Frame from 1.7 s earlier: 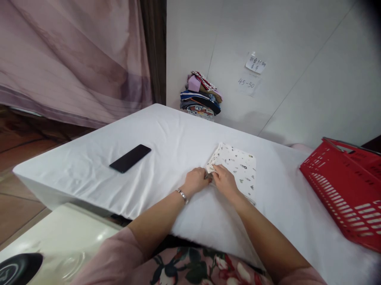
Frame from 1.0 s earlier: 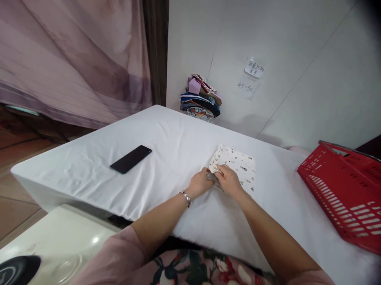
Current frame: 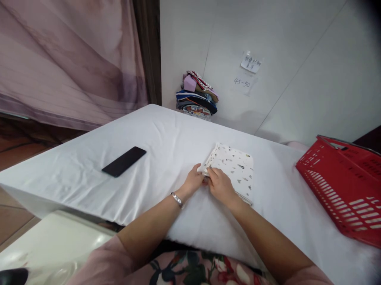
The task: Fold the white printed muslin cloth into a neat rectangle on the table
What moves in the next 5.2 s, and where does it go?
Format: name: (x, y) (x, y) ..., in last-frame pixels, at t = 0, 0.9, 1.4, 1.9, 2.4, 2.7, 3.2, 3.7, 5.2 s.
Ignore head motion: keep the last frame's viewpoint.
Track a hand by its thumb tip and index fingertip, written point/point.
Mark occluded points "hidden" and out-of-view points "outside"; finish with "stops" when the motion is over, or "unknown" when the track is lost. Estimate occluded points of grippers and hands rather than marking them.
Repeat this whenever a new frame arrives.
white printed muslin cloth: (232, 169) (231, 168) (231, 167) (230, 168) (228, 170) (228, 172) (229, 166) (223, 175) (224, 171)
left hand: (206, 177)/(202, 164) (208, 180)/(202, 165) (201, 173)/(200, 161) (209, 168)/(202, 161) (203, 172)/(198, 162) (203, 172)/(197, 162) (203, 172)/(195, 162) (198, 173)/(195, 163) (197, 177)/(196, 163)
right hand: (210, 178)/(206, 171) (216, 177)/(207, 169) (217, 174)/(209, 172) (211, 176)/(204, 168) (234, 202)/(231, 190) (245, 205)/(243, 191) (204, 170)/(203, 160) (208, 154)/(211, 146) unknown

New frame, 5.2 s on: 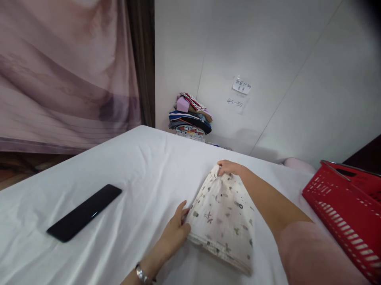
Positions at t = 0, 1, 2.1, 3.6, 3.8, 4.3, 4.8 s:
white printed muslin cloth: (222, 216) (200, 209) (202, 209) (200, 208) stops
left hand: (187, 229)/(186, 203) (155, 251)/(176, 230) (181, 238)/(184, 234) (180, 234)/(186, 216) (179, 235)/(186, 217) (186, 211)/(184, 195) (190, 205)/(185, 191)

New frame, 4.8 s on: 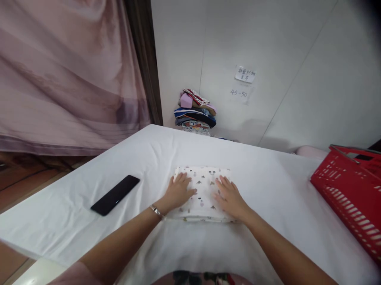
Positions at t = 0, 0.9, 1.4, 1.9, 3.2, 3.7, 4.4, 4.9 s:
white printed muslin cloth: (203, 192) (206, 193) (205, 195) (206, 196) (223, 198) stops
left hand: (196, 190)/(192, 179) (189, 204)/(187, 191) (184, 209)/(184, 197) (176, 199)/(169, 188) (199, 207)/(203, 200) (186, 180)/(190, 172) (186, 179)/(192, 178) (187, 176)/(191, 175)
right hand: (214, 194)/(215, 181) (223, 194)/(224, 185) (224, 211)/(223, 198) (233, 202)/(237, 191) (226, 210)/(224, 197) stops

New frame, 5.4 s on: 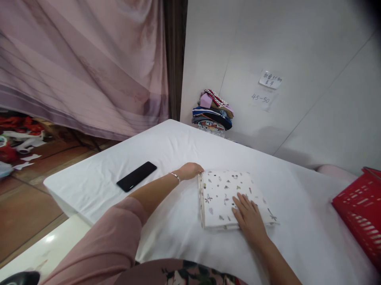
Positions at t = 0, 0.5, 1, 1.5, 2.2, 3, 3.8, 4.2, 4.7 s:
white printed muslin cloth: (233, 198) (232, 197) (232, 198) (229, 195) (230, 195) (230, 198) (234, 208) (230, 205) (228, 205)
left hand: (200, 172)/(204, 174) (197, 172)/(200, 173) (198, 173)/(203, 173) (223, 234)/(231, 212) (218, 230)/(225, 222) (212, 231)/(219, 225) (208, 210)/(211, 206) (203, 194)/(204, 196) (209, 176)/(203, 178)

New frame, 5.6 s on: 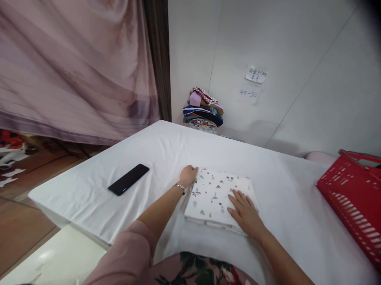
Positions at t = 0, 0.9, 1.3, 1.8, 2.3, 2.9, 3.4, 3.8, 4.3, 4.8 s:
white printed muslin cloth: (220, 198) (222, 199) (222, 197) (222, 200) (224, 200) (225, 199) (219, 170) stops
left hand: (197, 168)/(195, 171) (211, 197)/(211, 184) (208, 209)/(210, 195) (200, 210)/(204, 199) (198, 189)/(190, 181) (202, 188)/(194, 178) (203, 164)/(192, 158) (197, 169)/(190, 165) (196, 172)/(195, 166) (205, 177)/(207, 172)

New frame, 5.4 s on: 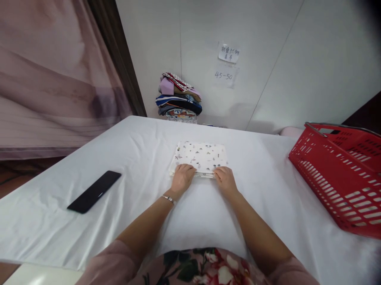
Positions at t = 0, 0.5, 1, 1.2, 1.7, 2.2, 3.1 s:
left hand: (195, 172)/(197, 171) (188, 174)/(191, 172) (189, 174)/(190, 167) (189, 177)/(185, 167) (193, 171)/(187, 162) (192, 172)/(186, 163) (187, 165)/(183, 159)
right hand: (215, 173)/(212, 173) (214, 178)/(209, 173) (217, 180)/(210, 173) (217, 182)/(210, 174) (219, 183)/(210, 175) (207, 174)/(210, 165) (218, 163)/(218, 157)

